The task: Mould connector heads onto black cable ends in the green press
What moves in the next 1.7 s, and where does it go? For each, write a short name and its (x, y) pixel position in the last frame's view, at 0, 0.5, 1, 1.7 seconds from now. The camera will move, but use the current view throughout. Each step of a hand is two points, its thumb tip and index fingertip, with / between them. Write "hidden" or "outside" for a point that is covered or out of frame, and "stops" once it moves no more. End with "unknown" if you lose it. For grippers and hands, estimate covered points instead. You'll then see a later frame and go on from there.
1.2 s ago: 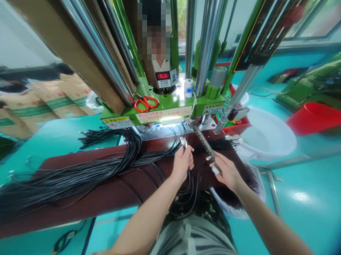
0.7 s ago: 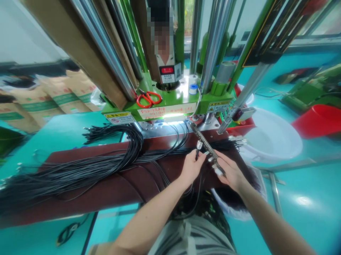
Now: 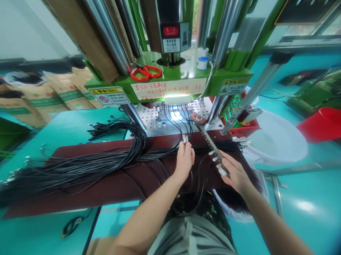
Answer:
slotted metal fixture bar: (212, 147) (208, 149) (208, 153) (206, 156)
left hand: (193, 143)/(193, 149) (202, 154)/(199, 159) (196, 148)/(192, 161) (191, 148)/(190, 162)
right hand: (219, 157)/(216, 151) (218, 160)/(212, 153) (218, 161)/(212, 154) (216, 164)/(210, 156)

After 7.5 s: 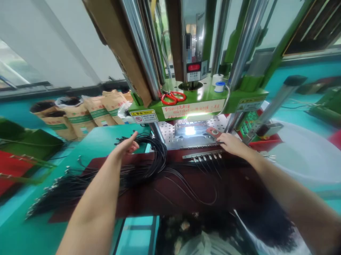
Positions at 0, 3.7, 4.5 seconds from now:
slotted metal fixture bar: (202, 154) (195, 126) (194, 124)
small bunch of black cables with metal plugs: (207, 177) (200, 148) (199, 151)
left hand: (140, 132)/(140, 144) (189, 125)/(186, 124) (193, 127)/(192, 128)
right hand: (222, 145)/(216, 144) (201, 125)/(200, 124) (197, 125)/(196, 126)

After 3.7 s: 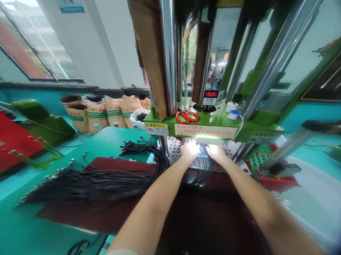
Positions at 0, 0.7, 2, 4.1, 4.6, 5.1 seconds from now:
left hand: (196, 144)/(192, 142) (199, 146)/(198, 147) (197, 145)/(198, 143) (144, 232)/(135, 219) (141, 229)/(136, 224) (142, 228)/(136, 223)
right hand: (207, 146)/(206, 145) (203, 146)/(202, 146) (198, 146)/(200, 145) unknown

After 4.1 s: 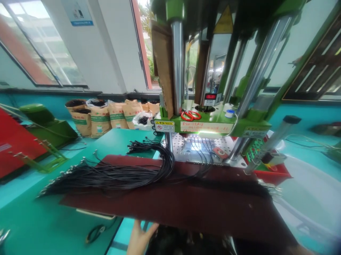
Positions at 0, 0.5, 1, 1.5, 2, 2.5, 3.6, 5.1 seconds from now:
small bunch of black cables with metal plugs: hidden hidden hidden hidden hidden hidden (233, 168) (235, 231)
left hand: (154, 218)/(144, 209) (151, 216)/(145, 214) (151, 215)/(145, 213) (151, 215)/(144, 213) (153, 215)/(146, 213) (197, 236)/(198, 219) (228, 173)/(224, 177) (252, 216)/(252, 222)

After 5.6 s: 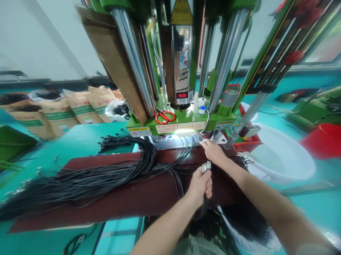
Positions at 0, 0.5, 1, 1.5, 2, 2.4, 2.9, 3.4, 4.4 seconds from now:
slotted metal fixture bar: (205, 144) (210, 157) (222, 165) (217, 166) (219, 167) (216, 167) (217, 168) (214, 173) (215, 173)
small bunch of black cables with metal plugs: (201, 202) (199, 203) (206, 213) (207, 208) (207, 210) (208, 213) (205, 211) (205, 215) (202, 217)
left hand: (213, 167)/(207, 172) (213, 171)/(209, 174) (231, 187)/(222, 189) (225, 184)/(217, 189) (225, 181)/(220, 187) (225, 181)/(220, 188) (205, 167)/(205, 175) (219, 180)/(212, 186) (202, 183)/(205, 185)
right hand: (208, 147)/(200, 143) (220, 168)/(221, 171) (232, 175)/(224, 174) (227, 179)/(218, 173) (230, 178)/(222, 170) (228, 180)/(220, 171) (228, 178)/(221, 171) (225, 182)/(218, 174) (225, 183)/(219, 175)

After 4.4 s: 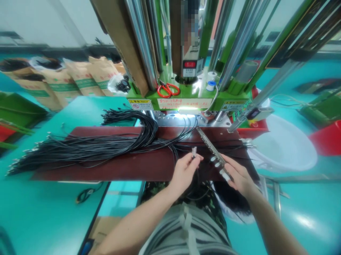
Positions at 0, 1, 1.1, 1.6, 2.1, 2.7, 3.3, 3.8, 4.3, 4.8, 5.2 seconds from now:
slotted metal fixture bar: (214, 153) (220, 147) (218, 148) (216, 150) (216, 152) (216, 150) (214, 151) (214, 151) (213, 152) (213, 153) (216, 150)
small bunch of black cables with metal plugs: (196, 188) (173, 184) (172, 183) (199, 184) (200, 184) (199, 182) (198, 181) (197, 181) (196, 180) (195, 180) (199, 182)
left hand: (200, 159)/(203, 162) (125, 147)/(126, 154) (139, 145)/(138, 152) (213, 149)/(206, 153) (212, 150)/(205, 154) (201, 143)/(201, 150) (202, 145)/(201, 151) (197, 139)/(196, 149) (199, 140)/(194, 151) (198, 140)/(193, 151) (194, 152)/(196, 152)
right hand: (223, 162)/(218, 156) (229, 159)/(223, 152) (228, 160)/(222, 153) (227, 160)/(220, 154) (226, 161)/(219, 155) (226, 159)/(219, 154) (222, 161)/(217, 154) (225, 161)/(218, 155) stops

